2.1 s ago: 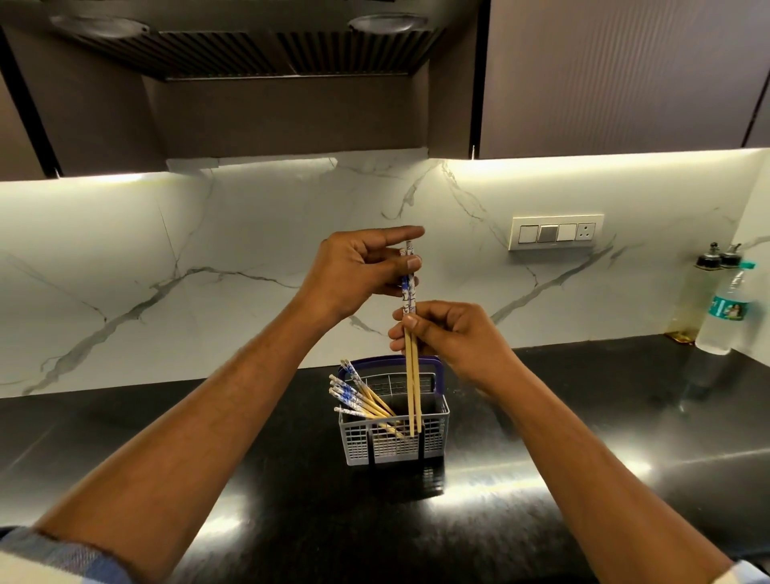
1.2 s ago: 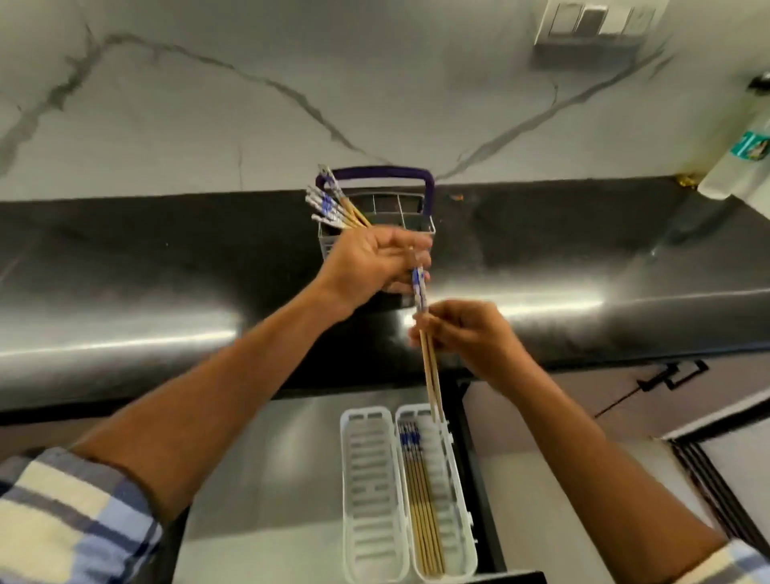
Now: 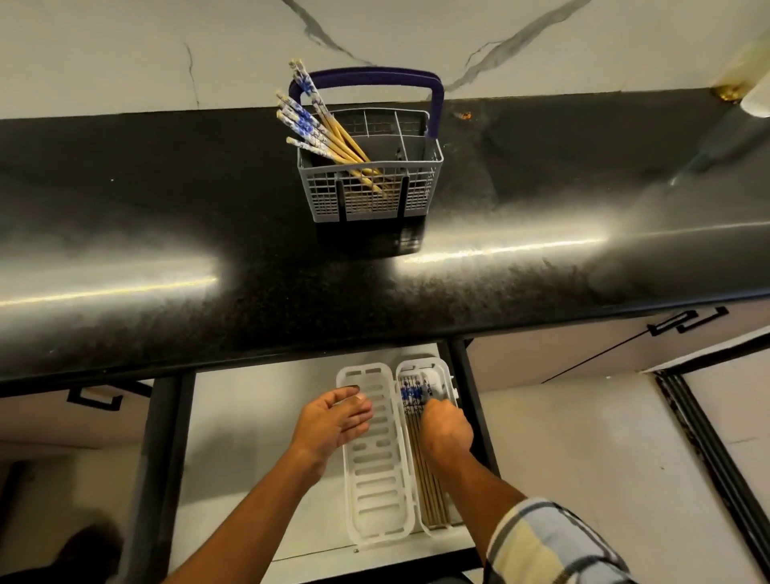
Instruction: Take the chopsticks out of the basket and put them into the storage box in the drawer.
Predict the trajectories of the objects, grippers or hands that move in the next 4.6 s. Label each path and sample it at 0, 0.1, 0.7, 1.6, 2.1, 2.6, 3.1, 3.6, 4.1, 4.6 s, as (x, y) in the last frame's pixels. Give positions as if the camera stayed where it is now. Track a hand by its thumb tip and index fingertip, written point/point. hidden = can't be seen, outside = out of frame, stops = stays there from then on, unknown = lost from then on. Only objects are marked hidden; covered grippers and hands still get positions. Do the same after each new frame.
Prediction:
pair of wooden chopsticks with blue-white tops: hidden hidden hidden hidden hidden hidden (337, 144) (336, 122) (443, 20) (453, 132)
left hand: (359, 397)/(360, 393) (353, 400)/(355, 395) (341, 401)/(344, 396) (341, 399)/(349, 402) (304, 261)/(320, 264) (301, 133)/(296, 135) (288, 111)/(285, 117) (280, 60)/(276, 66) outside outside
right hand: (433, 425)/(432, 424) (431, 424)/(431, 425) (428, 426)/(429, 425) (430, 425)/(429, 420) (462, 271)/(451, 285) (438, 212)/(429, 225) (464, 229)/(455, 234) (450, 247)/(445, 240) (415, 67)/(412, 22) (415, 151)/(396, 148)

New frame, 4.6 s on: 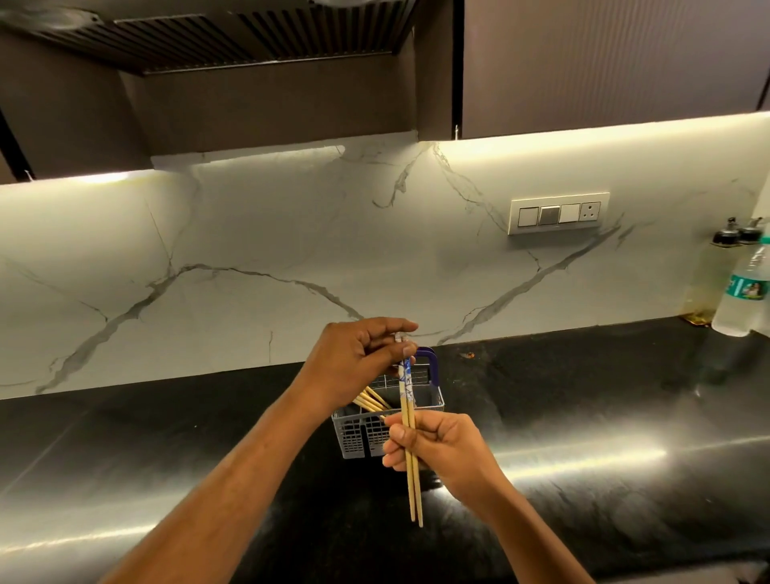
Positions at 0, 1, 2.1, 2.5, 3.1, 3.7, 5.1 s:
pair of wooden chopsticks with blue-white tops: (409, 427) (383, 552) outside outside outside stops
left hand: (409, 347)/(417, 324) (371, 466)/(378, 443) outside outside outside (317, 404)/(320, 406) (348, 284)/(352, 287)
right hand: (395, 431)/(385, 426) (379, 519)/(371, 521) outside unknown

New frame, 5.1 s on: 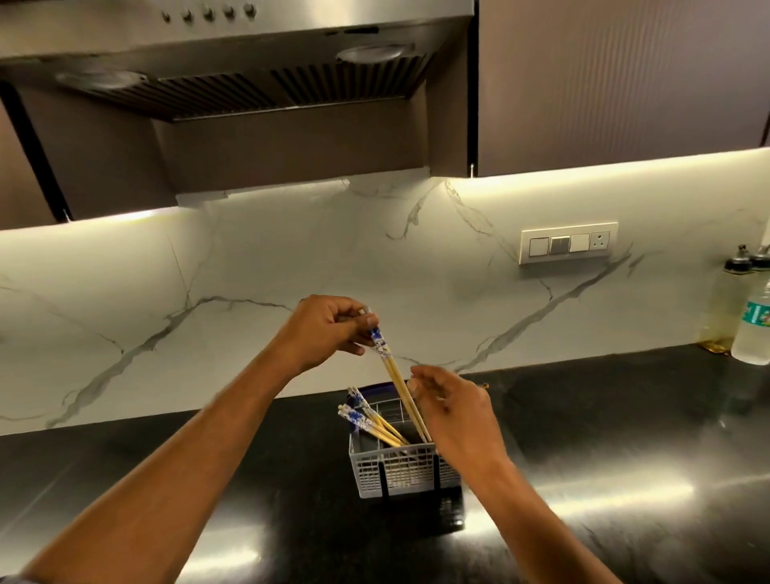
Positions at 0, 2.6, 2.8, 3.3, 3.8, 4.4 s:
pair of wooden chopsticks with blue-white tops: (396, 377) outside outside outside outside outside
left hand: (371, 319)/(375, 322) outside outside outside outside (344, 425)/(337, 421)
right hand: (413, 380)/(412, 365) outside outside outside outside (445, 566)/(459, 581)

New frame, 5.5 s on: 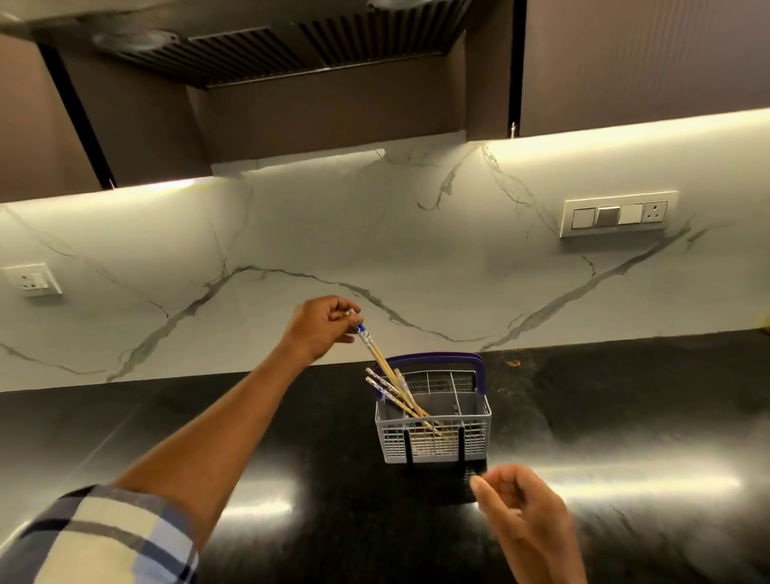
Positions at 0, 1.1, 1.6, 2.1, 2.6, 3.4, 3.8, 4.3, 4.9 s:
pair of wooden chopsticks with blue-white tops: (383, 362) (433, 563) outside outside outside outside hidden hidden hidden
left hand: (358, 316)/(360, 310) (424, 465)/(430, 458) outside outside outside outside (368, 565)/(375, 570) (375, 377)/(381, 395) (366, 357)/(369, 361)
right hand: (466, 477)/(474, 479) (435, 558)/(426, 556) outside outside outside outside outside (475, 515)/(482, 520) (499, 516)/(506, 521)

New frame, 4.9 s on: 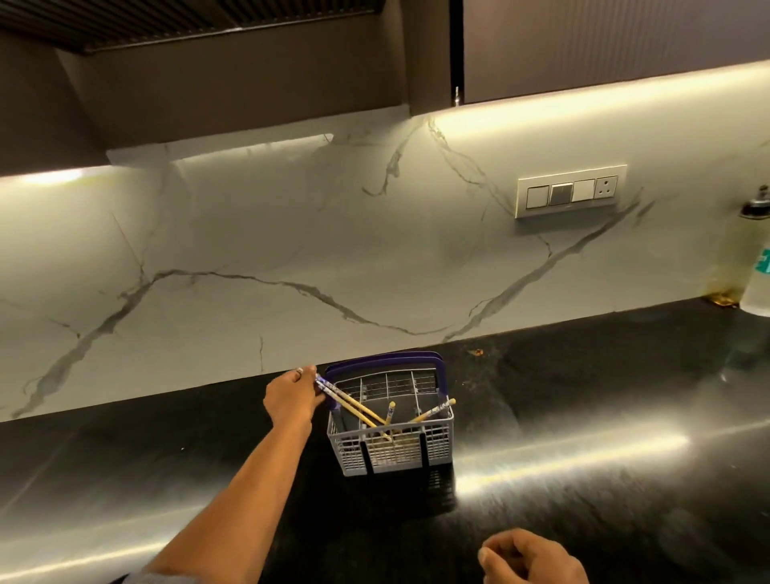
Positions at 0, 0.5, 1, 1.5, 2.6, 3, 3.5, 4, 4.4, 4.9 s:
pair of wooden chopsticks with blue-white tops: (350, 405) (335, 304) (350, 265) (350, 289) outside outside outside outside outside hidden
left hand: (312, 368)/(316, 373) (292, 226)/(306, 234) (295, 124)/(314, 143) (315, 162)/(321, 128) outside outside outside outside outside (353, 491)/(355, 475)
right hand: (468, 547)/(477, 552) (404, 384)/(403, 362) (347, 267)/(330, 266) (347, 288)/(331, 293) outside outside outside outside outside (452, 571)/(440, 561)

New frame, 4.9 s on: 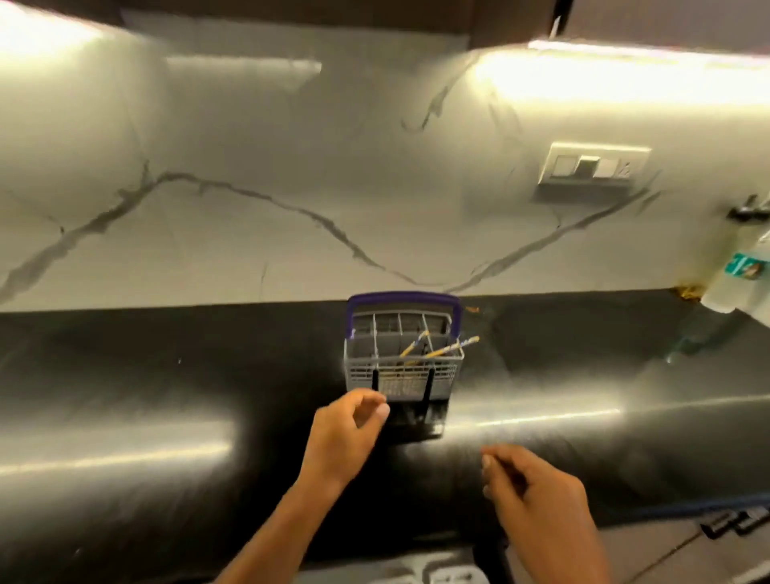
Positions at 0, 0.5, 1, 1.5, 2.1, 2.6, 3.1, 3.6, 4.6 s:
pair of wooden chopsticks with blue-white tops: (422, 353) (439, 349) (440, 317) (457, 220) (461, 197) (432, 531) outside outside outside
left hand: (387, 402)/(386, 391) (439, 343)/(440, 327) (441, 317)/(453, 309) (464, 175)/(472, 177) (479, 127)/(485, 133) (435, 498)/(439, 494) outside outside outside
right hand: (483, 469)/(475, 460) (462, 338)/(450, 328) (448, 292)/(438, 291) (479, 226)/(463, 229) (463, 243)/(450, 245) (432, 550)/(425, 563) outside outside outside

